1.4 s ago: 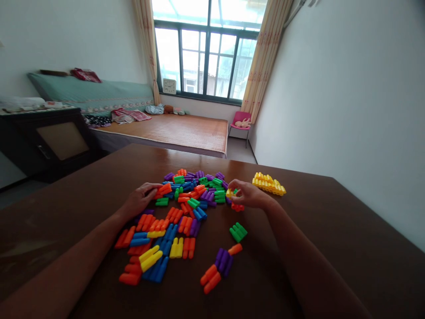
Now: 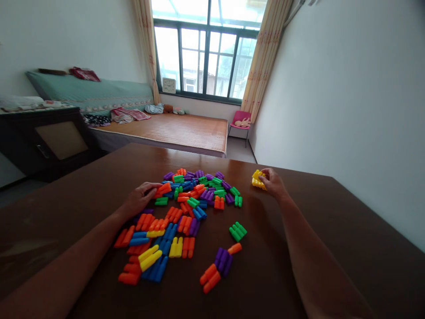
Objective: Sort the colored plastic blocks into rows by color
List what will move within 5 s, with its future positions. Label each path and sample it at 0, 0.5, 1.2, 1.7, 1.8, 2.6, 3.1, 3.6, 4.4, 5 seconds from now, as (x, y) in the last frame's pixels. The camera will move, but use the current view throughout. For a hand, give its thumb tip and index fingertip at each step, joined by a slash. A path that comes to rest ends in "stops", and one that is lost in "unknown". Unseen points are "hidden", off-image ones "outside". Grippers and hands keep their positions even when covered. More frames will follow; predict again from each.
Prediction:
yellow plastic block: (176, 248) (176, 248) (176, 248) (182, 245) (187, 238) (270, 183) (272, 192) (272, 192) hidden hidden
orange plastic block: (219, 203) (219, 203) (219, 203) (219, 203) (219, 203) (219, 203) (219, 203) (221, 203) (262, 199) (259, 195)
right hand: (258, 176)/(259, 172) (264, 178)/(263, 174) (235, 186)/(232, 183) (184, 255)/(178, 245) (192, 240)/(184, 235) (267, 180)/(265, 176) (225, 190)/(224, 190) (216, 212)/(216, 202) (260, 203)/(263, 197) (257, 198)/(261, 193)

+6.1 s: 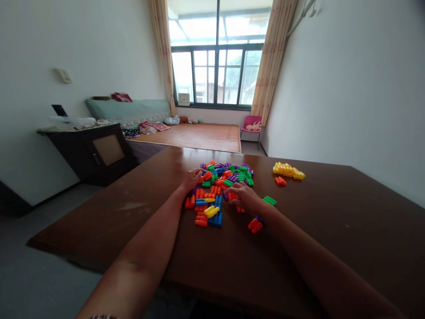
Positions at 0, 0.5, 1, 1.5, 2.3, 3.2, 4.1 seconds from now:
orange plastic block: (232, 195) (297, 182) (289, 183) hidden hidden hidden hidden
orange plastic block: hidden hidden (203, 177) (221, 177) (287, 172) hidden hidden
orange plastic block: hidden hidden hidden hidden hidden (196, 192) (262, 163)
left hand: (203, 172)/(205, 171) (209, 179)/(211, 174) (210, 180)/(210, 175) (220, 181)/(222, 175) (202, 171)/(201, 167) (203, 185)/(205, 178) (226, 177)/(226, 167)
right hand: (230, 201)/(224, 196) (299, 176)/(299, 181) (291, 183)/(294, 182) (274, 172)/(273, 169) (281, 171)/(285, 170) (280, 172)/(282, 170) (265, 169)/(267, 166)

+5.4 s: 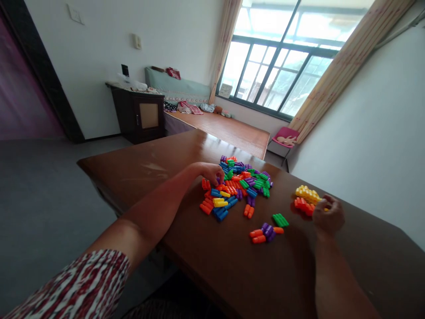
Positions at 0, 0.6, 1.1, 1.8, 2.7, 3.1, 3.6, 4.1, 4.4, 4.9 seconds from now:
orange plastic block: hidden (237, 175) (253, 178) (323, 217) (323, 217) (323, 217) (323, 217) hidden hidden hidden
orange plastic block: (206, 184) (206, 184) (206, 184) (206, 184) (215, 188) (217, 185) (246, 182) (331, 213) (320, 214) (321, 215)
left hand: (216, 188)/(222, 185) (237, 186)/(241, 178) (254, 182)/(251, 179) (221, 171)/(221, 169) (213, 190)/(217, 187) (213, 190)/(220, 184) (242, 185)/(246, 176) (237, 172)/(236, 170) (234, 170)/(235, 168) (236, 183)/(241, 178)
right hand: (324, 201)/(323, 196) (260, 183)/(259, 178) (254, 184)/(256, 179) (329, 216)/(333, 215) (294, 188)/(292, 179) (257, 186)/(252, 179) (252, 187)/(252, 180) (336, 214)/(338, 218) (323, 211)/(327, 215) (334, 211)/(335, 206)

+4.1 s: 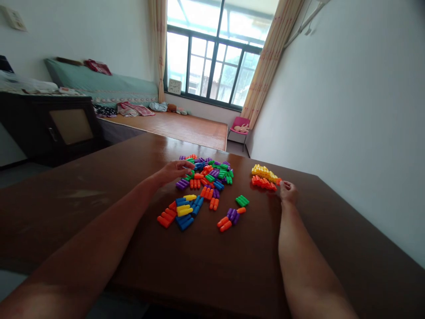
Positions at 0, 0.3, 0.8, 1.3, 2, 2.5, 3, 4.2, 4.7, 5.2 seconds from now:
orange plastic block: hidden hidden hidden (190, 176) (209, 172) (289, 186) (276, 188) (277, 188) (277, 188) hidden
orange plastic block: hidden hidden hidden hidden hidden hidden (207, 170) (221, 171) (282, 176) (276, 186)
left hand: (194, 172)/(195, 169) (192, 171)/(193, 168) (197, 182)/(201, 176) (196, 177)/(196, 177) (210, 177)/(209, 175) (203, 170)/(203, 170) (194, 165)/(195, 166) (221, 176)/(225, 166) (204, 171)/(208, 164) (196, 175)/(202, 173)
right hand: (281, 182)/(283, 184) (273, 182)/(276, 185) (279, 181)/(279, 176) (265, 175)/(263, 169) (211, 179)/(213, 171) (285, 183)/(289, 184) (281, 187)/(281, 186) (237, 172)/(236, 168) (277, 175)/(279, 174) (278, 183)/(281, 184)

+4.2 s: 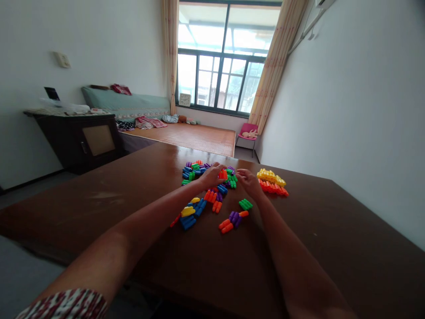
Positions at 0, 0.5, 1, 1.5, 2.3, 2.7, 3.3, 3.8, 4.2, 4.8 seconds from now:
yellow plastic block: (188, 212) (188, 212) (188, 212) (188, 212) (188, 212) (188, 212) (188, 212) (188, 212) (188, 212) (208, 198)
orange plastic block: (223, 175) (287, 179) (282, 189) (283, 190) (283, 190) hidden hidden hidden hidden hidden
orange plastic block: hidden hidden (207, 179) (210, 180) (215, 181) (259, 193) stops
left hand: (224, 180)/(228, 170) (207, 175)/(211, 168) (200, 179)/(206, 177) (206, 182)/(215, 179) (215, 187)/(220, 174) (201, 178)/(206, 174) (196, 178)/(200, 178) (200, 192)/(206, 188) (203, 196)/(209, 186) (190, 179)/(194, 176)
right hand: (240, 176)/(239, 172) (283, 179)/(286, 178) (285, 188)/(289, 189) (293, 187)/(295, 180) (220, 183)/(220, 178) (261, 193)/(265, 195) (257, 184)/(262, 189) (242, 180)/(244, 182) (225, 186)/(227, 187) (209, 200)/(203, 194)

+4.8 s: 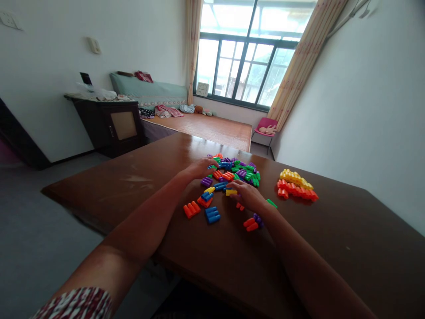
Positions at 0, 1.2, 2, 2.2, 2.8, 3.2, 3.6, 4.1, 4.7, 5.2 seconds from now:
orange plastic block: (218, 157) (216, 156) (212, 160) (227, 168) (277, 178) (285, 190) hidden hidden hidden hidden
orange plastic block: hidden hidden hidden hidden (227, 174) (228, 175) (234, 176) (244, 180) (299, 198) (296, 198)
left hand: (214, 171)/(218, 169) (214, 163)/(219, 158) (216, 167)/(210, 161) (232, 175)/(227, 168) (229, 181)/(229, 175) (224, 183)/(231, 172) (232, 184)/(233, 175) (236, 187)/(236, 178) (235, 179)/(234, 175) (228, 185)/(233, 179)
right hand: (232, 194)/(226, 188) (251, 177)/(248, 177) (246, 179)/(242, 177) (238, 182)/(237, 167) (275, 183)/(275, 175) (285, 194)/(285, 187) (254, 180)/(252, 171) (237, 189)/(235, 177) (299, 202)/(297, 198) (282, 186)/(280, 185)

